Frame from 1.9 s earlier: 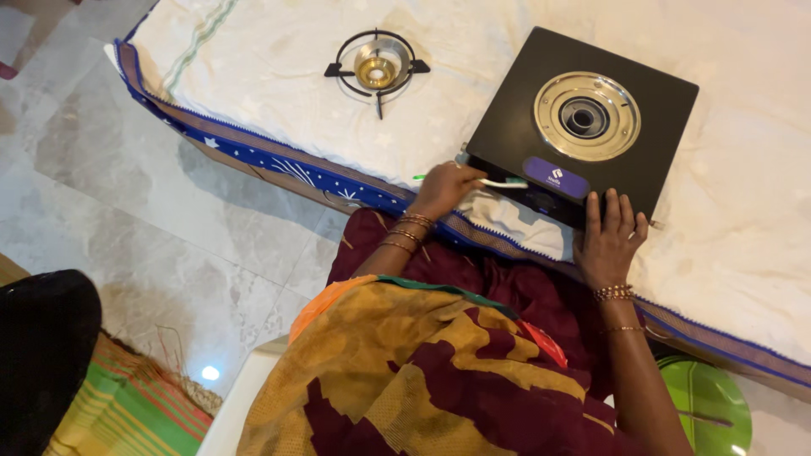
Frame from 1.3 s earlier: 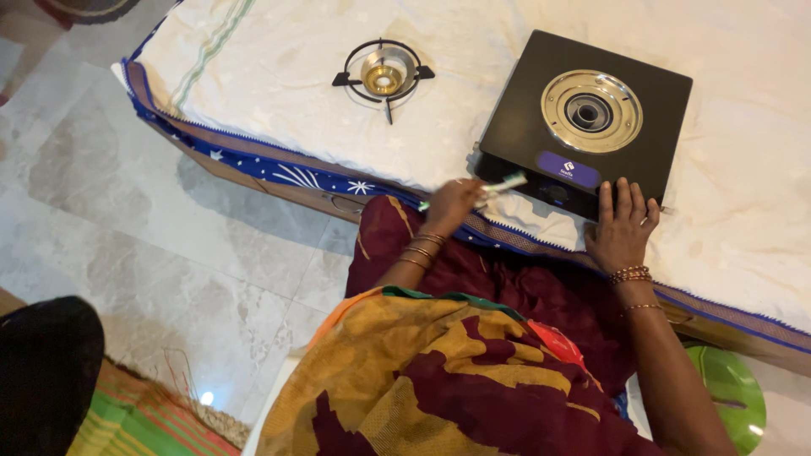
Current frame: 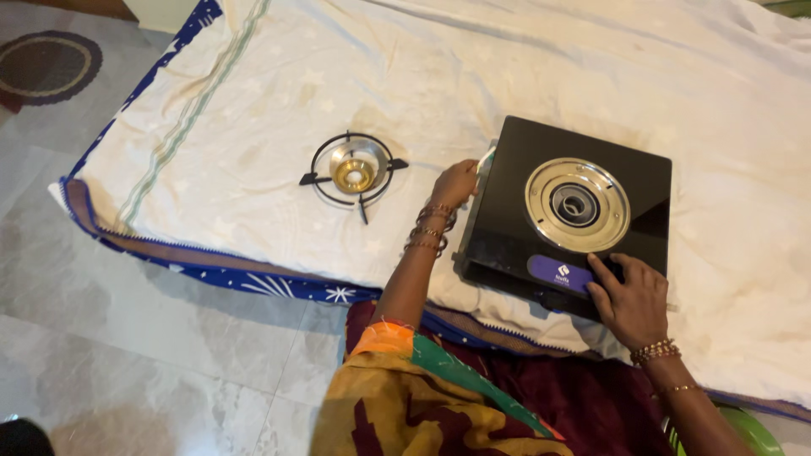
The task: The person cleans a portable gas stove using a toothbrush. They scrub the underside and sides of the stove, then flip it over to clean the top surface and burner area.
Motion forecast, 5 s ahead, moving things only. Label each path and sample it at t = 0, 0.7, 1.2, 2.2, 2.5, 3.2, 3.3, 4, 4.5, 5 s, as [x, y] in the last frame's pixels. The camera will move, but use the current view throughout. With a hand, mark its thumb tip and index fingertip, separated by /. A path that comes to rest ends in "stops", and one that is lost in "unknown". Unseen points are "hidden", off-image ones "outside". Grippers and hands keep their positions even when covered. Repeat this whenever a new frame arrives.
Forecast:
green and white toothbrush: [480, 168] [471, 195] [450, 257] [459, 288] [461, 291] [453, 235] [467, 208] [535, 138] [452, 136] [507, 121]
black portable gas stove: [570, 213] [570, 213] [570, 213] [565, 242] [567, 236] stops
left hand: [476, 168]/[481, 165] [467, 191]/[474, 189] [447, 254]/[455, 246] [475, 276]/[465, 261] [477, 273]/[468, 256] [458, 235]/[456, 218] [472, 210]/[473, 191] [554, 141]/[552, 144] [466, 137]/[465, 142] [526, 127]/[518, 133]
right hand: [590, 287]/[593, 257] [590, 286]/[592, 258] [592, 280]/[593, 254] [634, 262]/[650, 259] [631, 262]/[655, 255] [625, 265]/[653, 260] [626, 265]/[653, 260] [629, 271]/[657, 262] stops

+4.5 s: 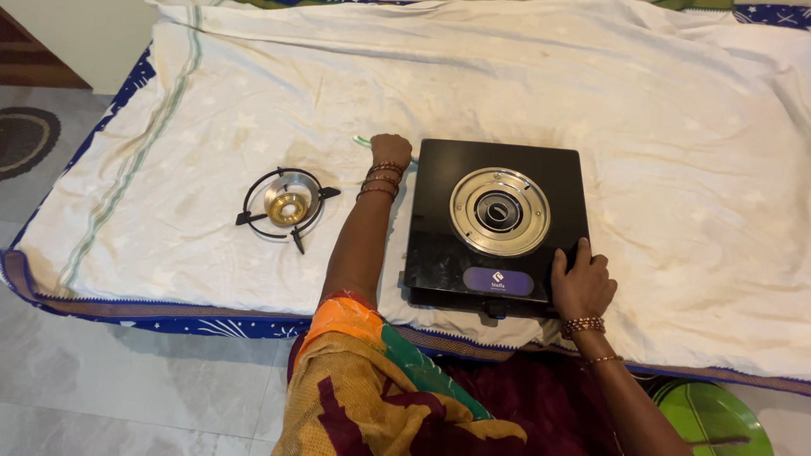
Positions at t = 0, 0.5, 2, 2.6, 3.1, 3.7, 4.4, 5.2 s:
green and white toothbrush: [388, 149] [437, 128] [384, 146] [507, 307] [634, 316] [625, 315] [612, 316] [597, 334]
left hand: [401, 149]/[401, 153] [455, 131]/[450, 138] [399, 138]/[408, 138] [496, 282]/[513, 290] [567, 304]/[572, 262] [561, 298]/[559, 256] stops
right hand: [558, 253]/[584, 241] [559, 254]/[585, 241] [562, 251]/[587, 239] [539, 308]/[547, 285] [638, 347]/[646, 325] [626, 343]/[636, 312] [620, 344]/[621, 310] [604, 334]/[593, 331]

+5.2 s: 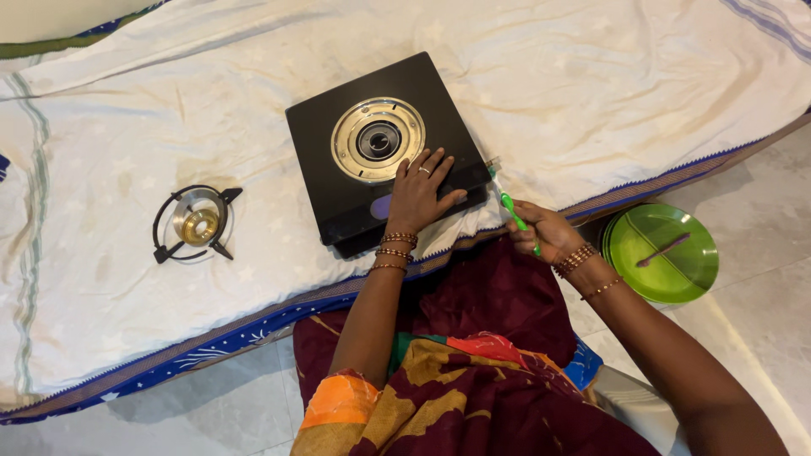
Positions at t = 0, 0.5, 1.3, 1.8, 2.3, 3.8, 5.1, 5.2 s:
green and white toothbrush: [512, 208] [514, 208] [513, 184] [476, 126] [450, 71] [528, 200] [528, 205] [533, 205]
right hand: [517, 205]/[508, 207] [517, 206]/[503, 201] [523, 195]/[516, 178] [486, 139]/[482, 121] [456, 75]/[449, 68] [533, 209]/[526, 192] [543, 218]/[534, 202] [544, 216]/[534, 200]

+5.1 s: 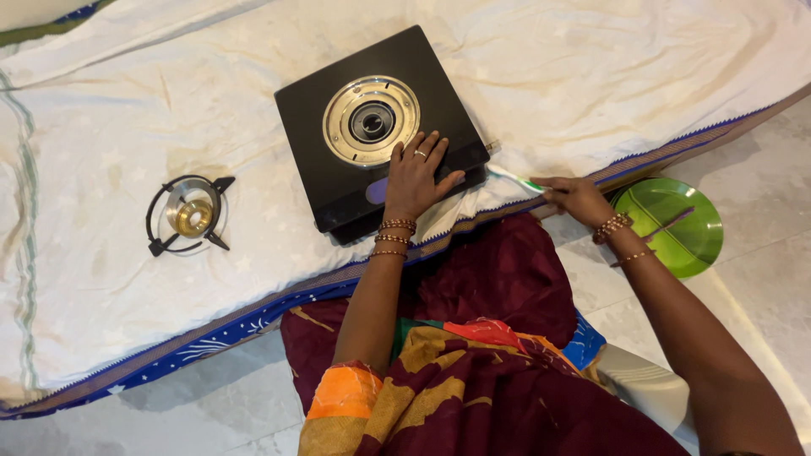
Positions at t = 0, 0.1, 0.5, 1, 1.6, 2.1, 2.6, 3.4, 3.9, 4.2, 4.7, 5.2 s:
green and white toothbrush: [528, 184] [534, 183] [520, 188] [538, 163] [526, 186] [519, 186] [542, 174] [527, 165] [522, 172] [514, 175] [520, 182] [506, 185]
left hand: [462, 175]/[442, 140] [462, 173]/[442, 139] [463, 175]/[443, 141] [463, 175]/[443, 141] [462, 175]/[443, 139] [462, 174]/[443, 140] [463, 175]/[444, 141] [463, 174]/[444, 139] [460, 172]/[445, 142] [446, 189]/[438, 153] [347, 211]/[306, 211] [330, 205]/[308, 198]
right hand: [544, 196]/[534, 180] [545, 194]/[534, 178] [528, 192]/[514, 182] [551, 175]/[541, 158] [532, 195]/[521, 177] [525, 187]/[511, 180] [556, 182]/[541, 172] [537, 182]/[528, 156] [534, 190]/[526, 165] [527, 191]/[516, 167] [526, 191]/[515, 170] [513, 198]/[509, 177]

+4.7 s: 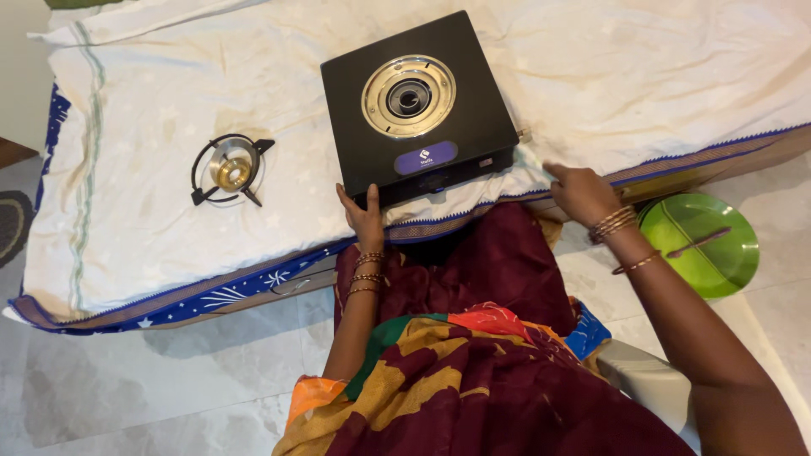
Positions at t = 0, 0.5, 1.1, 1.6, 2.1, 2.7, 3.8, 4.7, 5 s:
green and white toothbrush: [547, 174] [533, 176] [548, 148] [547, 188] [537, 200] [524, 189] [451, 218] [490, 192] [452, 229]
left hand: [375, 187]/[337, 184] [360, 178]/[340, 171] [369, 182]/[348, 166] stops
right hand: [553, 182]/[544, 162] [538, 189]/[538, 168] [554, 165]/[554, 143] [551, 201]/[546, 182] [540, 201]/[531, 191] [521, 188]/[522, 170] [439, 226]/[438, 226] [476, 197]/[476, 197] [441, 239]/[441, 238]

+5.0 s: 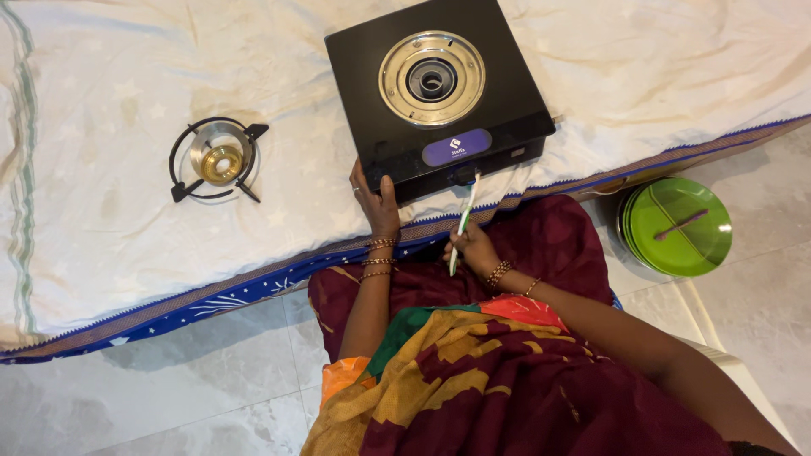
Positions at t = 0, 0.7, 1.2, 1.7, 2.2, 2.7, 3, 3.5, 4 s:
green and white toothbrush: [464, 223] [467, 213] [493, 204] [487, 200] [441, 210] [453, 216] [514, 196] [481, 198] [452, 200]
right hand: [453, 234]/[452, 233] [455, 227]/[454, 225] [480, 211]/[478, 210] [471, 205]/[470, 205] [425, 216]/[423, 216] [459, 229]/[463, 225] [526, 205]/[526, 199] [501, 206]/[498, 196] [467, 208]/[470, 198]

